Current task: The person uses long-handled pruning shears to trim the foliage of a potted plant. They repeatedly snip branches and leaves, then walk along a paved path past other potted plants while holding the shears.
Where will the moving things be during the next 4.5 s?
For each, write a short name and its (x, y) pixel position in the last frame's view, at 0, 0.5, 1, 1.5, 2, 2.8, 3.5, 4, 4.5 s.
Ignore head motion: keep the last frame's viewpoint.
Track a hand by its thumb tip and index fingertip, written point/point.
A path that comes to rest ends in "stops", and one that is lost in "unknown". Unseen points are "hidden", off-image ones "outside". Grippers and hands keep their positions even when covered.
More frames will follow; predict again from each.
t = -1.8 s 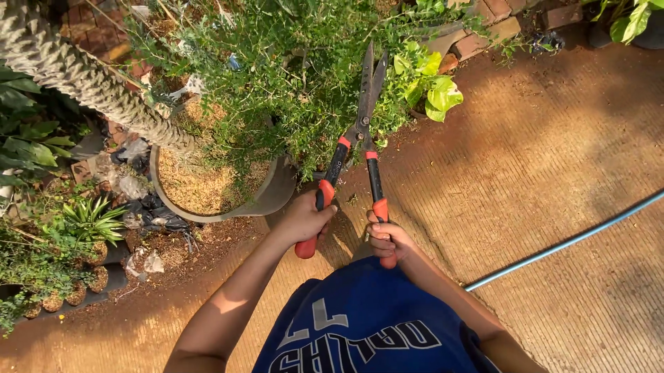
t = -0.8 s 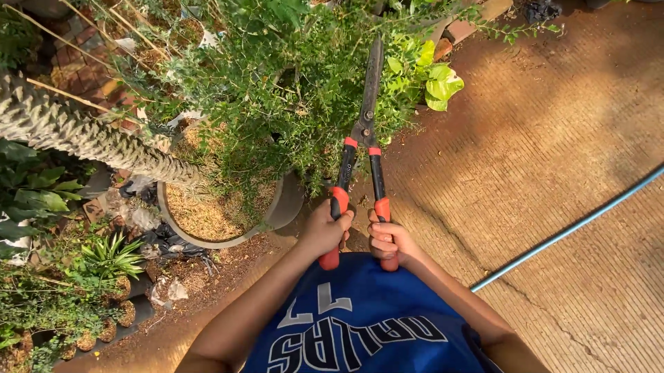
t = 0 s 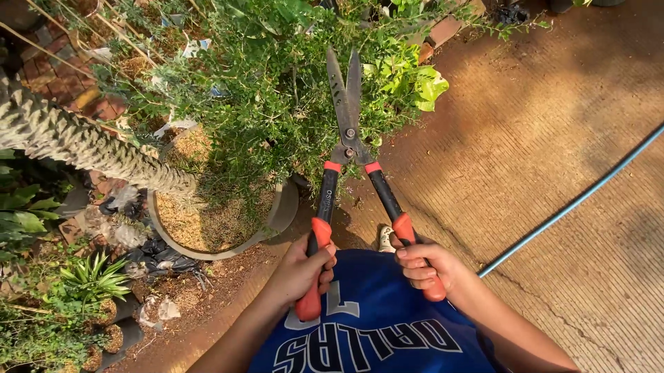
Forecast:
long-handled pruning shears with red and black handles: (350, 151) (342, 131) (350, 121) (346, 92) (346, 81) (356, 66) (375, 101) (494, 58) (613, 23)
left hand: (334, 248)/(331, 248) (337, 221)/(333, 220) (335, 210)/(333, 210) (333, 180)/(336, 178) (338, 162)/(339, 164) (360, 138)/(360, 142) (377, 200)/(374, 197) (460, 166)/(456, 159) (565, 109)/(552, 107)
right hand: (404, 253)/(399, 243) (374, 223)/(374, 216) (402, 213)/(405, 209) (410, 166)/(411, 167) (419, 138)/(418, 141) (408, 113)/(415, 114) (448, 184)/(446, 179) (514, 183)/(521, 176) (603, 146)/(614, 142)

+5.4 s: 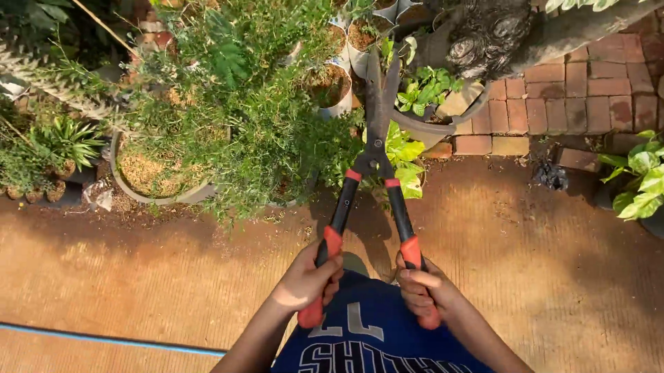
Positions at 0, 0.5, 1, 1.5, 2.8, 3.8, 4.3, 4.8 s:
long-handled pruning shears with red and black handles: (373, 164) (318, 161) (286, 139) (309, 154) (332, 129) (286, 80) (290, 122) (225, 130)
left hand: (340, 260)/(337, 256) (298, 254)/(296, 253) (260, 219)/(258, 218) (269, 245)/(271, 235) (318, 230)/(316, 225) (292, 152)/(294, 154) (287, 221)/(290, 215) (228, 232)/(231, 227)
right hand: (405, 273)/(403, 265) (362, 257)/(366, 258) (313, 228)/(316, 227) (325, 259)/(325, 251) (397, 225)/(394, 221) (340, 151)/(339, 151) (371, 204)/(366, 202) (307, 211)/(311, 211)

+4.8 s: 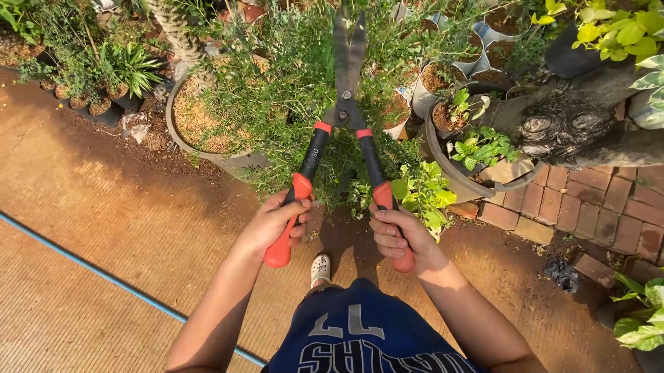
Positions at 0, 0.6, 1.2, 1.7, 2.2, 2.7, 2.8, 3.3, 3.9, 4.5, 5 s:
long-handled pruning shears with red and black handles: (343, 114) (290, 81) (271, 72) (280, 76) (284, 121) (330, 211) (331, 228) (270, 261) (83, 264) (29, 232) outside
left hand: (306, 204)/(308, 201) (247, 143)/(250, 141) (227, 127)/(232, 130) (249, 142)/(248, 142) (236, 203)/(237, 200) (291, 298)/(290, 300) (298, 317)/(295, 315) (245, 355)/(244, 354) (50, 350)/(63, 352) (9, 300)/(25, 304) outside
right hand: (380, 215)/(384, 217) (304, 167)/(309, 172) (284, 157)/(286, 162) (283, 154)/(286, 160) (320, 216)/(320, 216) (375, 312)/(376, 310) (378, 326)/(380, 323) (331, 351)/(335, 347) (150, 322)/(151, 322) (100, 263)/(99, 265) (22, 179)/(26, 177)

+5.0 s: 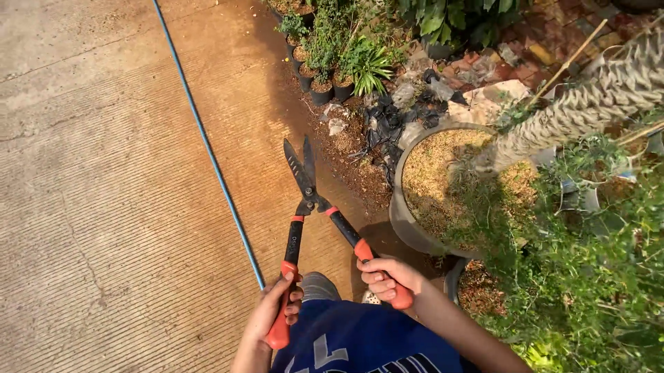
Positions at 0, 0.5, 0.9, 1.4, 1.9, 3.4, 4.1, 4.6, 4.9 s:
long-handled pruning shears with red and black handles: (311, 203) (243, 98) (219, 12) outside outside outside outside outside outside
left hand: (289, 274)/(299, 281) (223, 143)/(234, 155) (200, 50)/(210, 63) outside outside outside outside outside outside
right hand: (365, 269)/(369, 270) (292, 145)/(296, 147) (255, 58)/(259, 61) outside outside outside outside outside outside

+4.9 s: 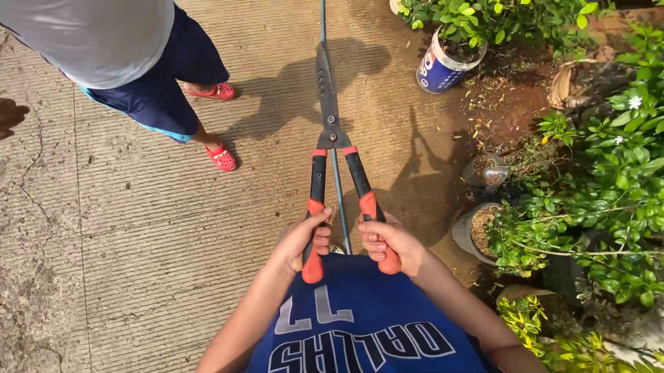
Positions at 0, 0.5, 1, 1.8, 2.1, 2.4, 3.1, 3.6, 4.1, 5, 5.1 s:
long-handled pruning shears with red and black handles: (333, 137) (324, 49) outside outside outside outside outside outside outside outside outside
left hand: (330, 211)/(323, 220) (316, 112)/(307, 124) (307, 34)/(303, 46) outside outside outside outside outside outside outside outside
right hand: (362, 226)/(365, 221) (346, 123)/(348, 124) (337, 31)/(340, 34) outside outside outside outside outside outside outside outside

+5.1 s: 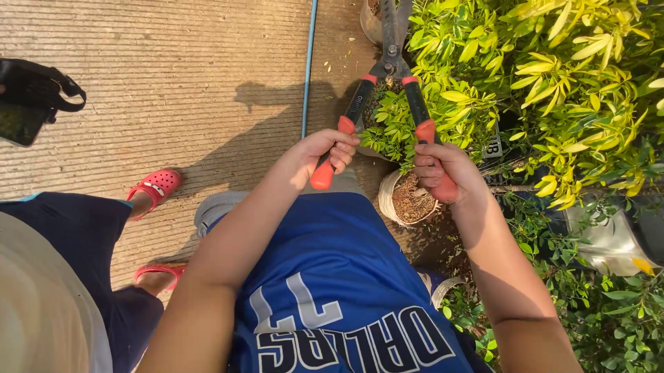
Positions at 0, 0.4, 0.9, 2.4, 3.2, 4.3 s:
long-handled pruning shears with red and black handles: (390, 66) (397, 70) (349, 82) outside outside outside
left hand: (362, 138)/(351, 140) (360, 146)/(352, 145) (329, 157)/(321, 160) (230, 80)/(223, 86) outside outside
right hand: (417, 142)/(421, 144) (418, 158)/(421, 158) (393, 149)/(392, 151) (294, 77)/(301, 80) (280, 0)/(291, 5) outside

